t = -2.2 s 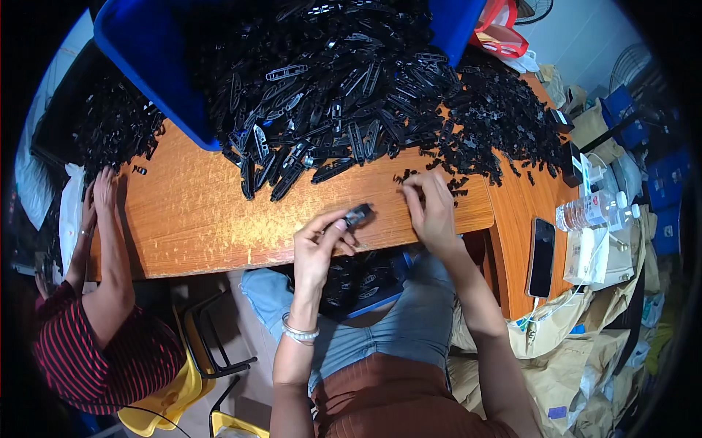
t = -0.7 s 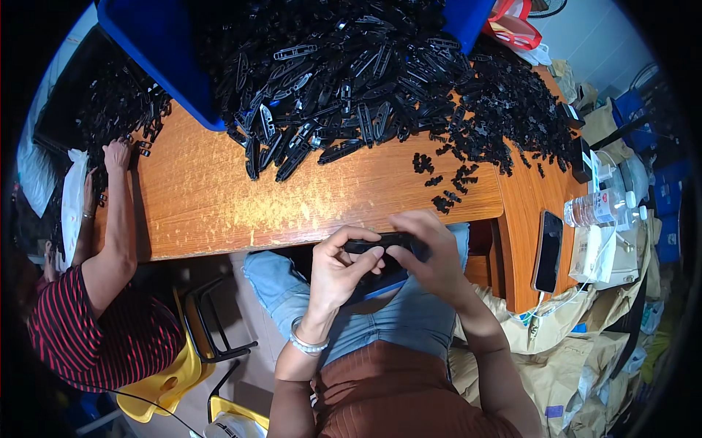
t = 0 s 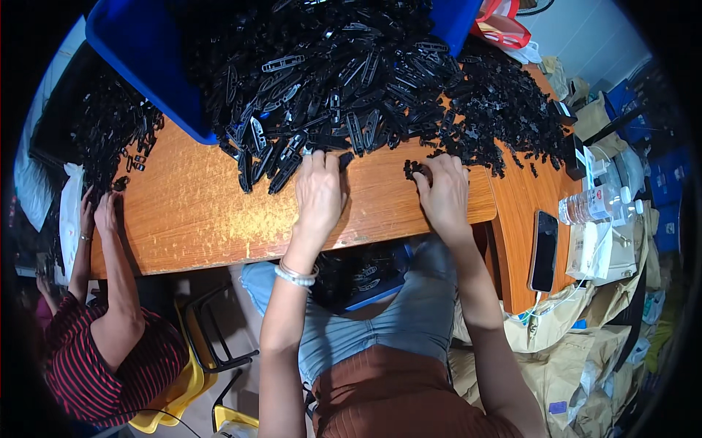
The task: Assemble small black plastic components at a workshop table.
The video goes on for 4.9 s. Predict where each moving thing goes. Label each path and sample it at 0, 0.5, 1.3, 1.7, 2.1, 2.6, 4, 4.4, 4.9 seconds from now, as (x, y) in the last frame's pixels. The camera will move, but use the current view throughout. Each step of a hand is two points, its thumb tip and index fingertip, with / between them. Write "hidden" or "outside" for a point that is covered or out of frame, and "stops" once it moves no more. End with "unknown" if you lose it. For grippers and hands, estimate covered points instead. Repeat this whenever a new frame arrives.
long black plastic housing: (341, 162) (349, 194) (359, 244) hidden hidden hidden hidden hidden hidden
long black plastic housing: (331, 142) (331, 142) (331, 142) (331, 142) (331, 142) (331, 142) (381, 240) (372, 247) (371, 252)
small black plastic clip: (419, 169) (395, 187) (375, 239) hidden hidden hidden hidden hidden hidden
small black plastic clip: hidden hidden (427, 186) (427, 186) (427, 186) (427, 186) (389, 225) (385, 243) (382, 247)
left hand: (335, 177)/(333, 169) (345, 206)/(338, 195) (361, 252)/(358, 242) (328, 299)/(321, 303) (355, 321)/(349, 323) (348, 315)/(337, 317) (375, 244)/(374, 230) (378, 256)/(376, 241) (371, 254)/(375, 243)
right hand: (419, 177)/(420, 164) (408, 193)/(406, 187) (377, 253)/(372, 232) (359, 280)/(354, 262) (359, 287)/(354, 270) (369, 282)/(365, 272) (402, 232)/(396, 222) (399, 244)/(395, 236) (386, 256)/(384, 242)

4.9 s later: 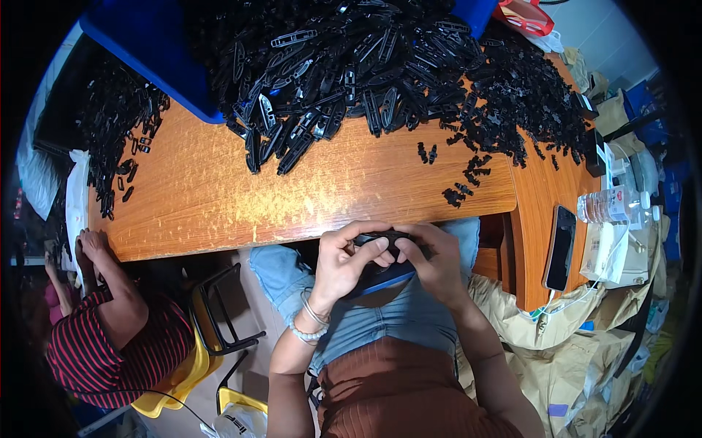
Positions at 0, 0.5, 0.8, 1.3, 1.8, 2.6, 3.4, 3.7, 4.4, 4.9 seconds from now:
long black plastic housing: (293, 155) (310, 152) (337, 197) (343, 189) (379, 223) (371, 230) hidden hidden hidden hidden
long black plastic housing: hidden hidden (302, 134) (302, 134) (302, 134) (302, 134) (318, 138) (349, 199) (367, 230) (378, 233)
small black plastic clip: (422, 152) (421, 151) (388, 181) (378, 216) (385, 213) (385, 227) hidden hidden hidden hidden
small black plastic clip: (432, 154) (432, 154) (432, 154) (432, 154) (432, 154) (432, 154) (435, 144) (392, 197) (387, 223) (396, 229)
left hand: (383, 242)/(387, 231) (308, 166)/(298, 151) (350, 201)/(336, 186) (352, 194)/(341, 186) (373, 236)/(365, 204) (373, 238)/(354, 227) (313, 161)/(304, 152) (354, 209)/(346, 193) (373, 238)/(370, 221) (381, 240)/(381, 229)
right hand: (398, 245)/(397, 229) (425, 153)/(425, 148) (409, 153)/(405, 145) (388, 213)/(384, 205) (397, 221)/(392, 209) (391, 239)/(386, 220) (434, 138)/(435, 133) (404, 186)/(394, 179) (392, 229)/(388, 217) (394, 242)/(389, 219)

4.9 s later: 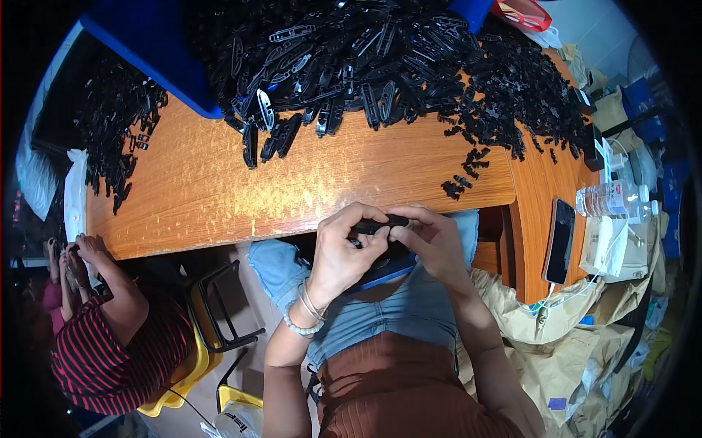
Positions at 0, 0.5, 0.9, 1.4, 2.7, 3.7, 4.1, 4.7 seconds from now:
long black plastic housing: (288, 134) (290, 131) (304, 149) (330, 197) (365, 238) hidden hidden hidden
long black plastic housing: (272, 142) (272, 142) (272, 142) (272, 142) (272, 142) (297, 154) (370, 195) (382, 211)
small black plastic clip: (450, 191) (450, 191) (436, 183) (398, 188) (380, 233) hidden hidden hidden
small black plastic clip: hidden hidden hidden hidden (455, 184) (454, 179) (425, 176) (392, 207)
left hand: (381, 232)/(381, 221) (286, 144)/(279, 138) (318, 171)/(308, 173) (339, 200)/(330, 188) (378, 245)/(371, 225) (294, 164)/(283, 159) (365, 208)/(360, 195) (382, 224)/(372, 192)
right hand: (394, 234)/(389, 211) (432, 236)/(429, 225) (438, 183)/(439, 175) (405, 187)/(399, 182) (394, 230)/(391, 221) (459, 182)/(461, 178) (431, 174)/(429, 166) (409, 207)/(403, 198)

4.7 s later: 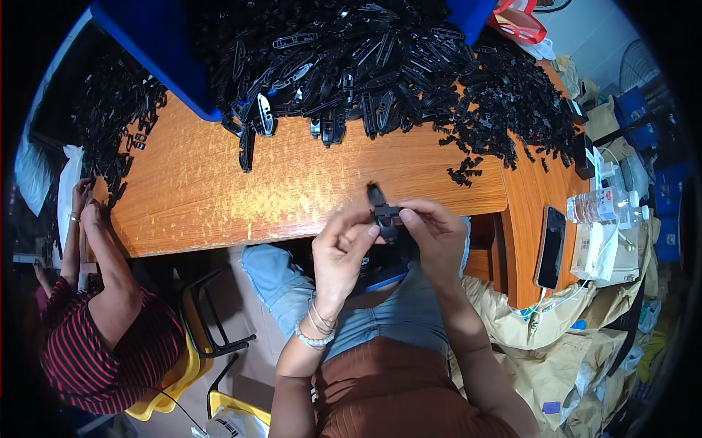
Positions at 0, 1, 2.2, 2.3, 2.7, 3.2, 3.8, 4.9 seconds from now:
long black plastic housing: (247, 149) (247, 149) (341, 202) (366, 211) (374, 231) (384, 247) (381, 237) hidden
small black plastic clip: hidden hidden (429, 183) (425, 194) (387, 226) (389, 231) (396, 233) hidden
left hand: (378, 229)/(369, 198) (381, 230)/(371, 214) (339, 206)/(328, 184) (365, 220)/(356, 196) (378, 243)/(378, 220) (393, 254)/(387, 221) (383, 244)/(383, 229) (267, 145)/(259, 135)
right hand: (405, 212)/(399, 204) (404, 226)/(402, 217) (441, 180)/(435, 171) (437, 191)/(431, 180) (403, 230)/(400, 222) (408, 230)/(404, 225) (400, 243)/(398, 226) (456, 176)/(456, 172)

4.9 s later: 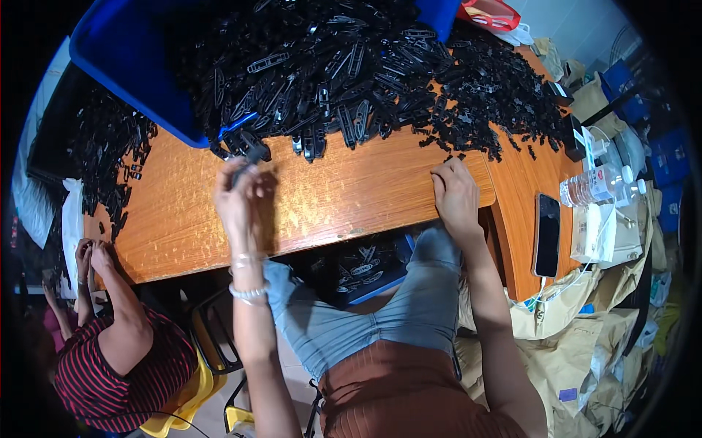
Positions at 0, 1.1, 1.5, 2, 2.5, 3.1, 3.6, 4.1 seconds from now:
long black plastic housing: (246, 166) (354, 247) (355, 245) hidden hidden hidden hidden hidden
long black plastic housing: (308, 142) (308, 142) (308, 142) (295, 141) (295, 164) (319, 196) (347, 225) (364, 257)
small black plastic clip: (443, 166) (358, 244) (361, 242) hidden hidden hidden hidden hidden
small black plastic clip: hidden (445, 168) (445, 168) (445, 168) (432, 186) (361, 206) (350, 224) hidden
left hand: (240, 172)/(231, 163) (364, 255)/(357, 234) (358, 251)/(353, 239) (307, 143)/(296, 142) (303, 176)/(287, 171) (309, 202)/(312, 184) (353, 235)/(348, 219) (360, 259)/(359, 245)
right hand: (433, 173)/(433, 169) (384, 239)/(378, 232) (374, 245)/(368, 233) (410, 222)/(405, 216) (443, 188)/(444, 182) (379, 212)/(377, 202) (372, 225)/(365, 218) (374, 259)/(365, 243)

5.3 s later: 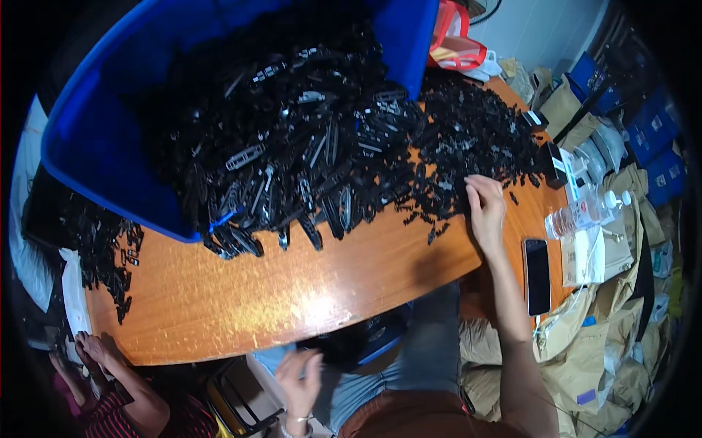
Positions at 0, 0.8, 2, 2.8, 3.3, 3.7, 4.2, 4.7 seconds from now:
red tote bag: (454, 38) (454, 38) (454, 38) (437, 30) (429, 34) (429, 34) (429, 34) (421, 45)
left hand: (316, 356)/(313, 354) (419, 262)/(437, 242) (427, 289)/(432, 254) (414, 277)/(424, 251) (408, 292)/(416, 268) (423, 287)/(425, 256) (422, 271)/(431, 245) (418, 267)/(428, 250)
right hand: (470, 190)/(467, 182) (365, 108)/(375, 97) (399, 60)/(398, 59) (393, 50)/(387, 45) (352, 66)/(347, 60) (372, 62)/(360, 63) (424, 76)/(421, 78) (422, 78)/(425, 75)

